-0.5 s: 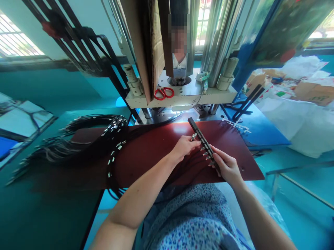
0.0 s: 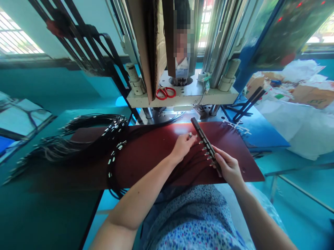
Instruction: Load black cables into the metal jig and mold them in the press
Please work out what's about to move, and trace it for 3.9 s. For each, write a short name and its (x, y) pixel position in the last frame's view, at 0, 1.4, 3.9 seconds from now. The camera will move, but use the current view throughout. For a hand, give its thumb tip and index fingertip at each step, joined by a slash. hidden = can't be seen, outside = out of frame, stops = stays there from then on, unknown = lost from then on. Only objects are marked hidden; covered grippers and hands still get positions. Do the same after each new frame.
bunch of black cables: (180, 171) (177, 170) (173, 155)
bunch of black cables: (146, 128) (146, 128) (152, 125)
left hand: (195, 135)/(194, 142) (191, 135)/(190, 140) (186, 123)/(186, 125)
right hand: (215, 154)/(211, 146) (213, 155)/(209, 148) (198, 90)/(196, 93)

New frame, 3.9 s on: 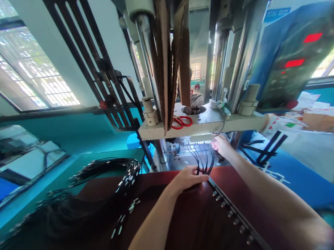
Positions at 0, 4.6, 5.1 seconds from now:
bunch of black cables: (201, 226) (207, 181) (207, 180)
left hand: (209, 176)/(207, 176) (188, 153)/(193, 147) (190, 150)/(196, 145)
right hand: (211, 132)/(209, 136) (205, 145)/(201, 144) unknown

